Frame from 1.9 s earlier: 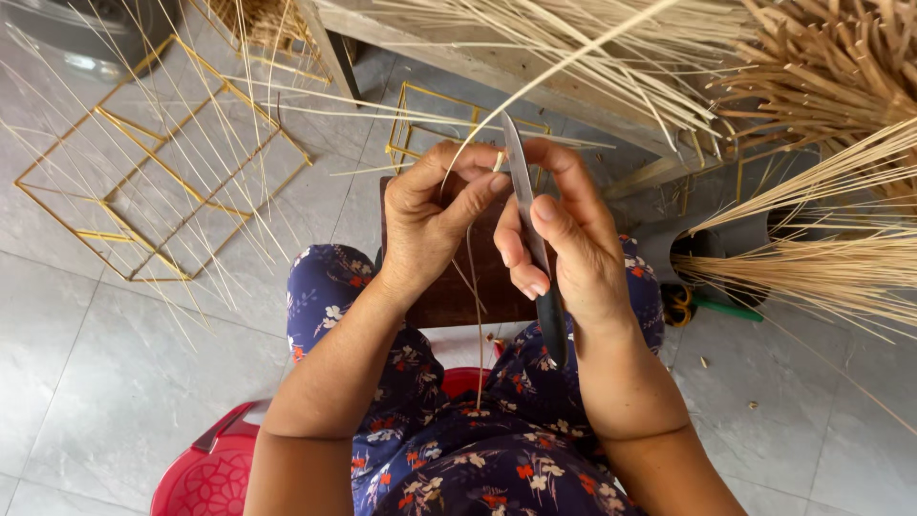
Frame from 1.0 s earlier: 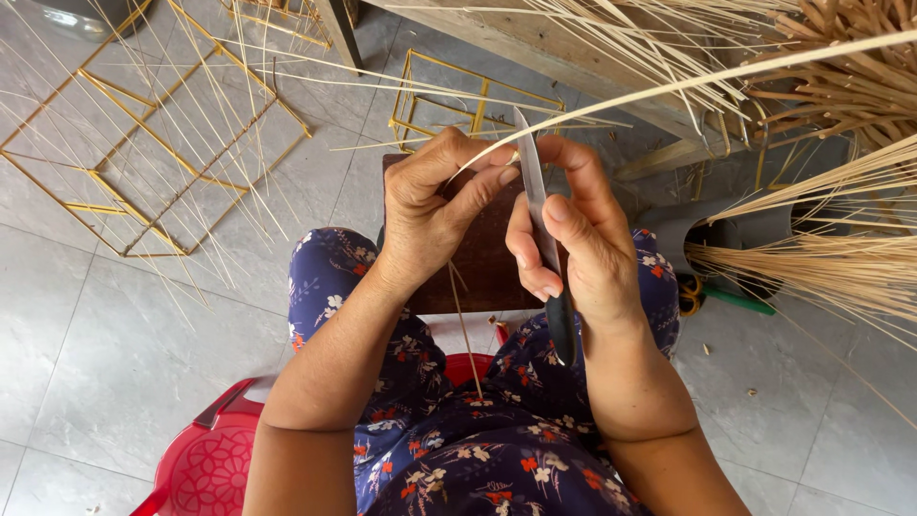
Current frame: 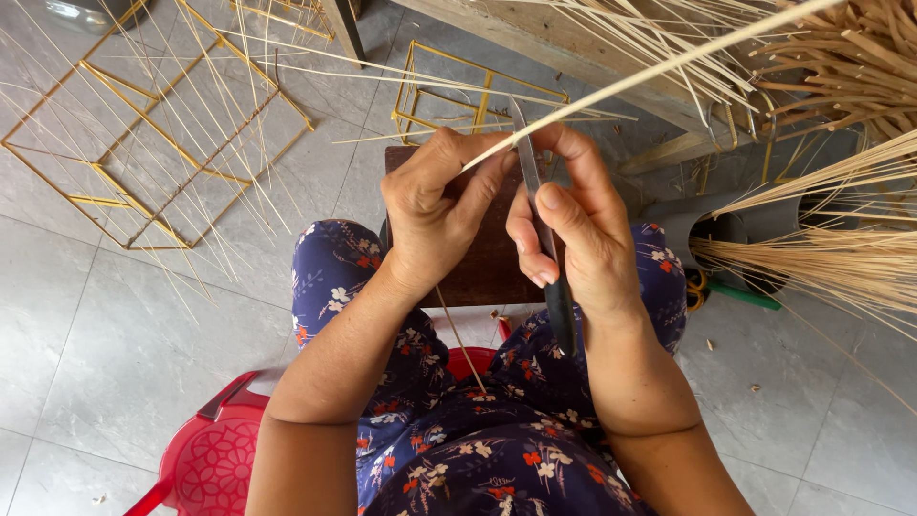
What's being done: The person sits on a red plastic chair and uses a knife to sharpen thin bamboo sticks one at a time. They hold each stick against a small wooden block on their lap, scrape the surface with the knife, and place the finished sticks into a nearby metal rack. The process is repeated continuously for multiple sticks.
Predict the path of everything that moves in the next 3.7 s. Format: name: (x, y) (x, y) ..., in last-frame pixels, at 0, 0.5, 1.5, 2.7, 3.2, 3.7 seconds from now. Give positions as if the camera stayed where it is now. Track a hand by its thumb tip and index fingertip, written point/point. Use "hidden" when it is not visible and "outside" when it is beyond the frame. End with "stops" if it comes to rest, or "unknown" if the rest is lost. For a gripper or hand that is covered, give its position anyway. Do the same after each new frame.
black-handled knife: (546, 236) (550, 227) (555, 224) (519, 229) (503, 250) (570, 199)
thin pale bamboo strip: (516, 138) (528, 155) (514, 134) (474, 155) (448, 156) (377, 91)
left hand: (507, 159)/(505, 135) (516, 161)/(512, 148) (518, 154)/(523, 143) (454, 85)/(441, 61) unknown
right hand: (552, 184)/(531, 134) (559, 171)/(535, 126) (553, 155)/(533, 137) (489, 163)/(481, 161) (468, 201)/(460, 199) (586, 132)/(567, 120)

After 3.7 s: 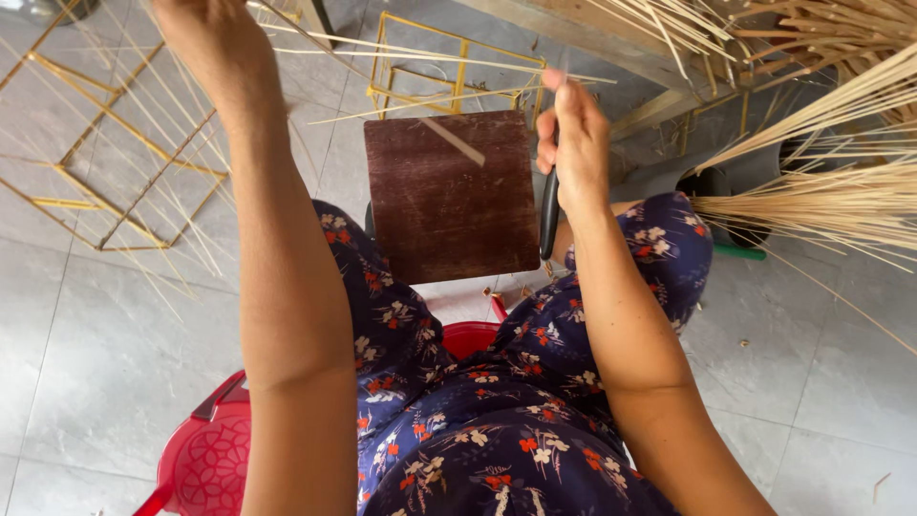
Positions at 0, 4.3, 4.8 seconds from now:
black-handled knife: (553, 165) (538, 258) (600, 296)
right hand: (565, 92)/(544, 82) (526, 238)/(534, 231) (578, 278)/(576, 281)

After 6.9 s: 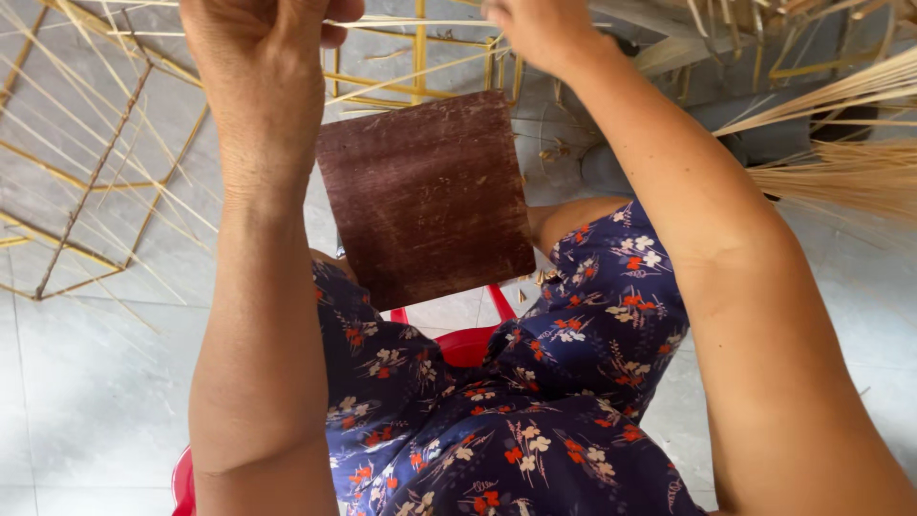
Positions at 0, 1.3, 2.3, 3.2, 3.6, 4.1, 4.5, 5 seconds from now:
black-handled knife: hidden (467, 33) outside (805, 177) (633, 271) outside outside outside
thin pale bamboo strip: hidden outside (245, 72) (188, 371) (316, 459) outside outside outside
left hand: outside outside (286, 69)/(276, 63) (286, 253)/(281, 223) (376, 428)/(393, 386) outside/(430, 488) outside outside

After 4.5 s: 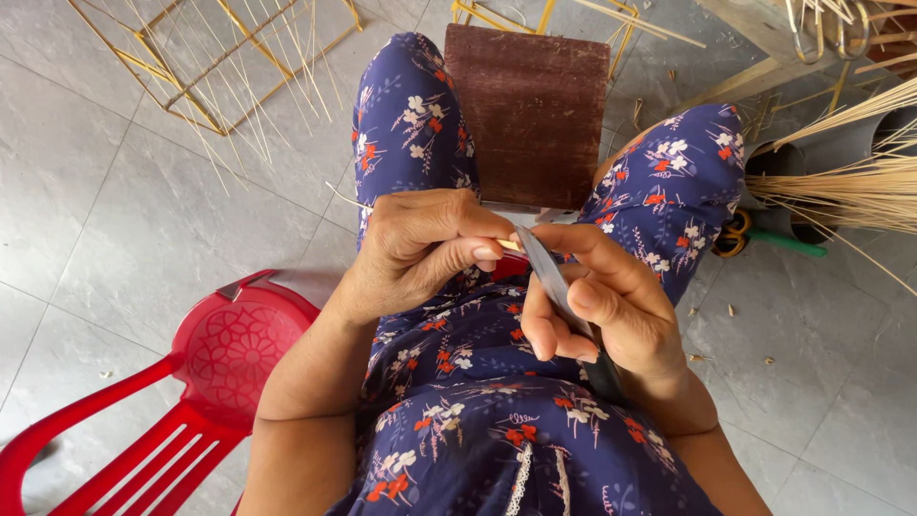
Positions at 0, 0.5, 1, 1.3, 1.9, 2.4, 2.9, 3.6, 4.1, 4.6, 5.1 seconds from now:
black-handled knife: (573, 312) (572, 320) (573, 325) (575, 316) (568, 304) (557, 303) (559, 296) (564, 281) (577, 289) (582, 284) (589, 279)
thin pale bamboo strip: (430, 229) (429, 232) (427, 228) (430, 229) (419, 229) (413, 237) (407, 239) (430, 226) (404, 232) (416, 233) (380, 239)
left hand: (498, 248)/(508, 233) (494, 261)/(508, 245) (503, 271)/(511, 250) (512, 266)/(516, 256) (506, 258)/(507, 251) (491, 253)/(490, 257) (483, 247)/(483, 251) (472, 232)/(483, 233) (476, 233)/(479, 236) (488, 227)/(487, 244) (511, 214)/(513, 226)
right hand: (586, 282)/(528, 228) (584, 290)/(527, 244) (584, 295)/(529, 259) (586, 290)/(540, 259) (572, 271)/(535, 253) (549, 259)/(515, 257) (541, 251)/(512, 251) (552, 234)/(512, 231) (569, 238)/(527, 236) (583, 233)/(541, 232) (590, 207)/(549, 191)

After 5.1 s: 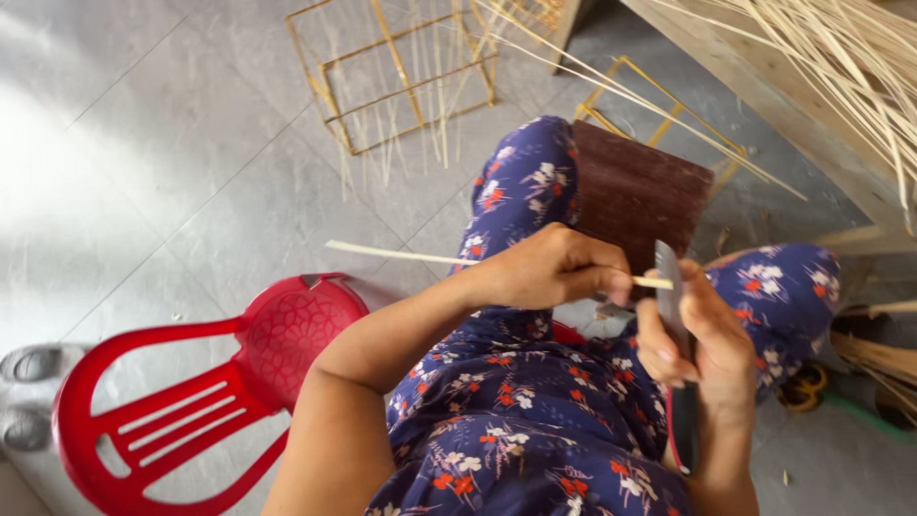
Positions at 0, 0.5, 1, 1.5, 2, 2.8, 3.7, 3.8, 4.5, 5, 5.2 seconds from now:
black-handled knife: (679, 358) (656, 343) (704, 329) (645, 334) (687, 322) hidden (701, 301) (871, 298) (713, 295) (819, 318) (877, 329)
thin pale bamboo strip: (502, 267) (482, 266) (543, 271) (550, 279) (607, 265) (749, 286) (650, 279) (666, 309) (654, 271) (658, 303) (667, 316)
left hand: (624, 279)/(619, 292) (627, 279)/(621, 286) (602, 267)/(592, 286) (609, 275)/(598, 292) (582, 266)/(574, 289) (611, 211)/(611, 203) (562, 332)/(556, 339) (530, 356)/(526, 364) (576, 313)/(604, 300) (519, 350)/(542, 340) (510, 358)/(534, 346)
right hand: (696, 295)/(661, 271) (672, 281)/(645, 275) (734, 278)/(690, 254) (659, 277)/(636, 281) (705, 267)/(675, 266) (771, 249)/(810, 231) (702, 276)/(753, 228) (809, 261)/(853, 224) (684, 279)/(732, 243) (799, 288)/(831, 259) (854, 286)/(882, 262)

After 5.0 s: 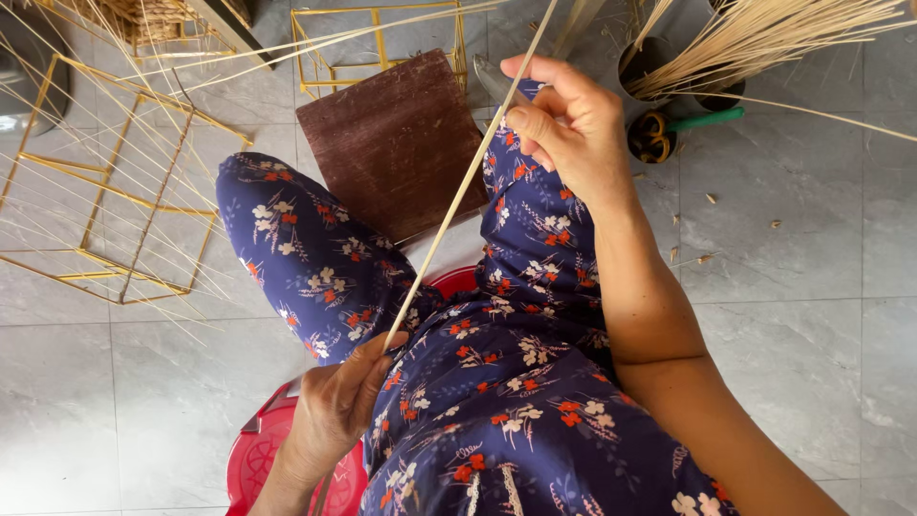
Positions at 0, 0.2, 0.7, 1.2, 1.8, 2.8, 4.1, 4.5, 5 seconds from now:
black-handled knife: (552, 122) (594, 91) (706, 96) (514, 173) (481, 139) (600, 41) (502, 151) (446, 205) (439, 264)
thin pale bamboo strip: (451, 215) (468, 218) (446, 279) (449, 221) (423, 200) (497, 45) (268, 176) (310, 328) (286, 321)
thin split bamboo sliver: hidden hidden hidden hidden hidden (252, 180) hidden (353, 154) (353, 154)
left hand: (386, 358)/(396, 333) (386, 371)/(394, 344) (371, 388)/(378, 356) (406, 311)/(425, 292) (402, 265)/(413, 247) (247, 176)/(244, 154) (257, 178)/(270, 176) (348, 250)/(326, 218) (342, 252)/(352, 243)
right hand: (518, 112)/(516, 68) (551, 73)/(551, 35) outside (481, 153)/(461, 149) (444, 115)/(441, 139) outside (480, 120)/(471, 110) (406, 197)/(399, 198) (438, 229)/(398, 243)

